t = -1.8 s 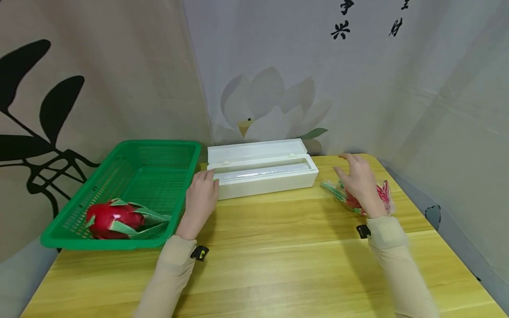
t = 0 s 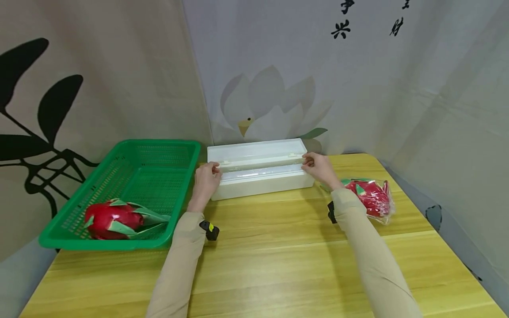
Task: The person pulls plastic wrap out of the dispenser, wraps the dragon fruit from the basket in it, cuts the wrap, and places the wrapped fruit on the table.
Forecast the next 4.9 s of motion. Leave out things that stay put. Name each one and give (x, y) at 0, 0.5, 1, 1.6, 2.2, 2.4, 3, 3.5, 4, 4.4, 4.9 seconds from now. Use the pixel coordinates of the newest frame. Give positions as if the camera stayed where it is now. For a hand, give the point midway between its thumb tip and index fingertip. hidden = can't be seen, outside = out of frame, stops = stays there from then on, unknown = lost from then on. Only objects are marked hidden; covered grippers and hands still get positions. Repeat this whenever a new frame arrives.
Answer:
clear plastic wrap sheet: (261, 169) (261, 167) (261, 165) (260, 162) (260, 158) (260, 157) (261, 154) (260, 152) (260, 149) stops
left hand: (216, 169) (218, 166) (217, 159) (215, 151) (213, 145) (212, 143) (210, 136) (210, 133) (209, 128) (209, 125) (209, 120)
right hand: (298, 162) (295, 161) (297, 156) (298, 148) (298, 143) (299, 141) (302, 135) (302, 131) (304, 127) (305, 125) (307, 122)

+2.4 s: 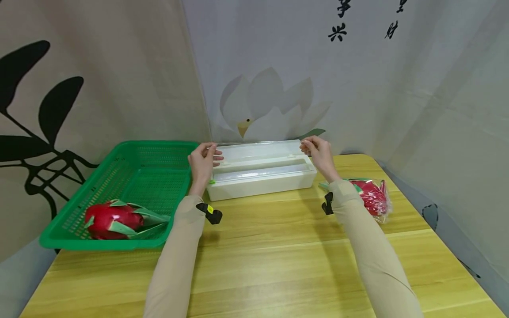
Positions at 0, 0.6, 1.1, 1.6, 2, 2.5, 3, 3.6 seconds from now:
clear plastic wrap sheet: (259, 157) (260, 155) (260, 152) (260, 149) (260, 148) (260, 146) (260, 143) (261, 139)
left hand: (212, 143) (210, 137) (210, 133) (209, 129) (209, 126) (209, 121) (207, 116) (208, 109)
right hand: (297, 142) (300, 136) (300, 132) (302, 128) (303, 125) (305, 122) (306, 118) (309, 111)

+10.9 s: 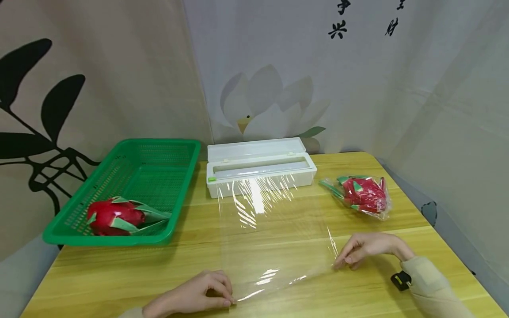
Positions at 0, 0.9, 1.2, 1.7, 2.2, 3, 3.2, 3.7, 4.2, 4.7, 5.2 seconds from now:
red dragon fruit with green leaves: (117, 217) (117, 217) (117, 217) (117, 217) (117, 217) (117, 217) (117, 217) (121, 217) (123, 211) (125, 196) (130, 183)
left hand: (229, 303) (234, 305) (234, 308) (234, 307) (226, 298) (117, 210) (111, 213) (118, 219) (120, 212) (123, 198) (126, 185)
right hand: (337, 263) (349, 269) (328, 248) (316, 260) (317, 261) unknown

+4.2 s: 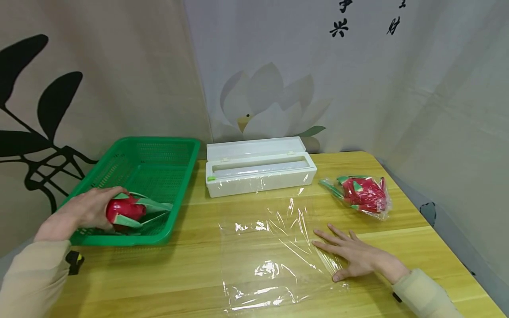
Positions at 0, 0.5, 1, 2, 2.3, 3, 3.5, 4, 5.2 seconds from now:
red dragon fruit with green leaves: (122, 211) (124, 196) (129, 183) (199, 187) (226, 197) (268, 219) (271, 225) (273, 224) (270, 221)
left hand: (118, 212) (121, 197) (125, 184) (192, 187) (220, 197) (263, 219) (270, 224) (275, 227) (238, 309)

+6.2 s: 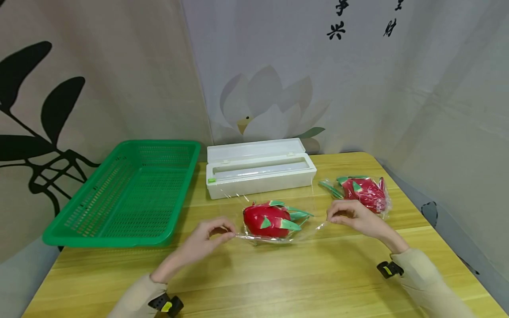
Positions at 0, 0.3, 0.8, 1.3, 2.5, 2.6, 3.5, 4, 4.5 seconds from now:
red dragon fruit with green leaves: (270, 221) (270, 221) (270, 221) (271, 220) (267, 202) (267, 201) (269, 198) (268, 199) (266, 205)
clear plastic wrap sheet: (274, 219) (274, 216) (273, 217) (272, 216) (269, 199) (269, 198) (270, 196) (269, 197) (268, 201)
left hand: (233, 235) (235, 208) (244, 204) (248, 209) (254, 202) stops
right hand: (324, 222) (310, 201) (296, 198) (286, 207) (281, 204) stops

